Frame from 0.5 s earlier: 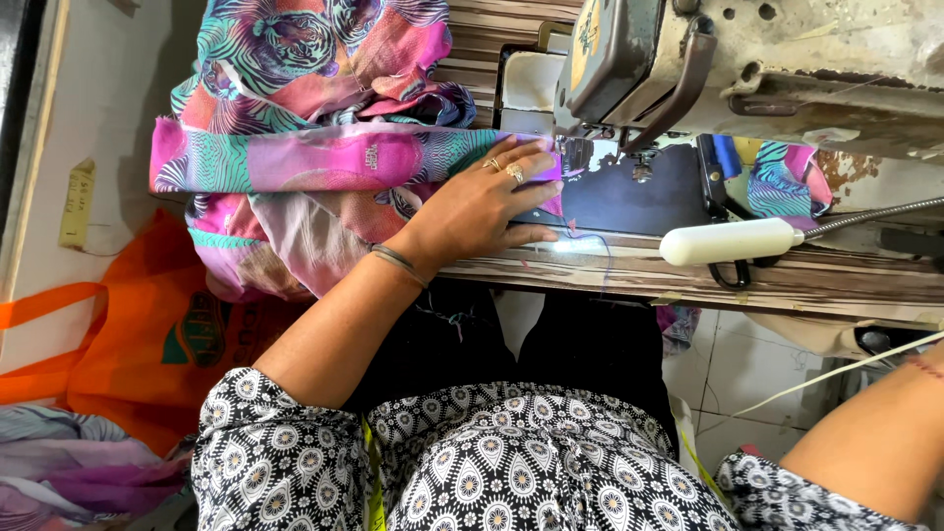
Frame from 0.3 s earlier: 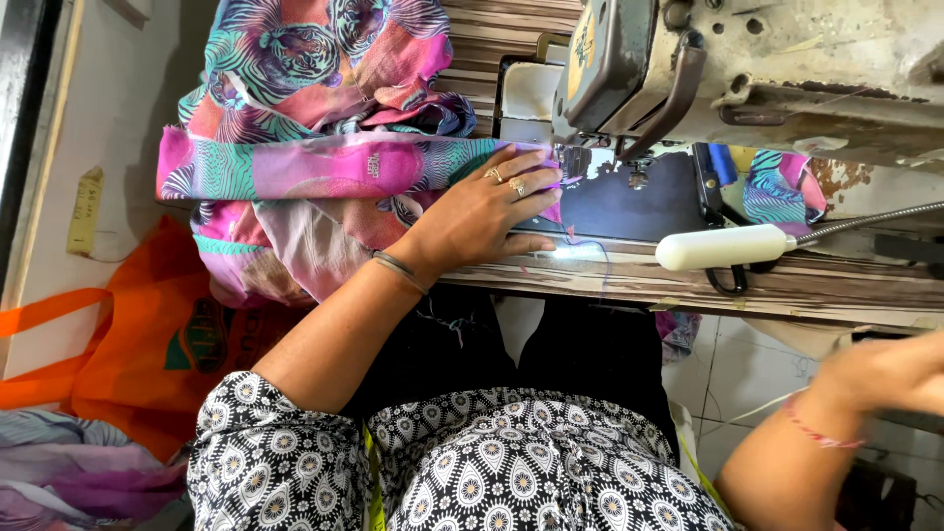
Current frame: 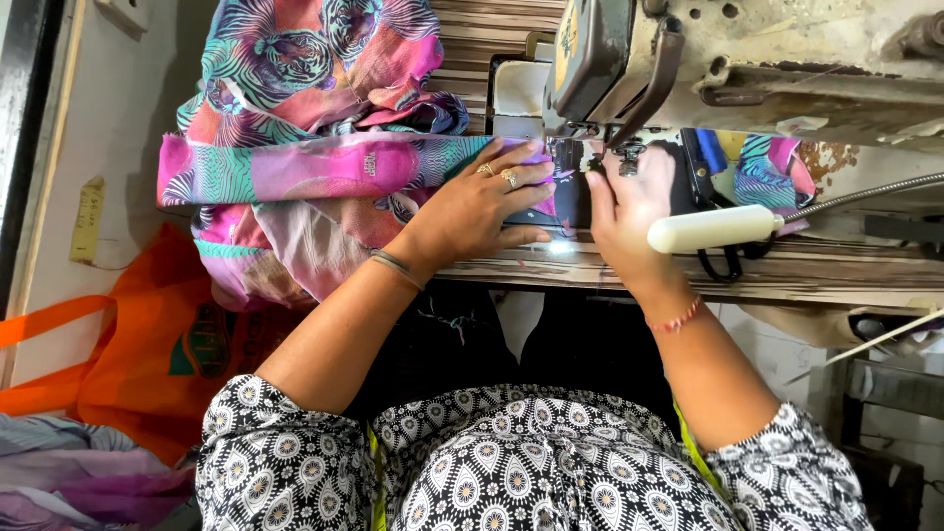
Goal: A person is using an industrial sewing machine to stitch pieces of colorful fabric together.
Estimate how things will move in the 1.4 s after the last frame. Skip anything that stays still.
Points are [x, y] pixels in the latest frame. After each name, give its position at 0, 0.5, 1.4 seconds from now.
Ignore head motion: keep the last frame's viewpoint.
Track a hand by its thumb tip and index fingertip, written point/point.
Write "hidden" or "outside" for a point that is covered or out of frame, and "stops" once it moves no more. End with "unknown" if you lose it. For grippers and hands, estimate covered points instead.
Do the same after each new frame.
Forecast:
right hand: [591, 173]/[597, 151] [556, 165]/[557, 165] [587, 129]/[594, 115]

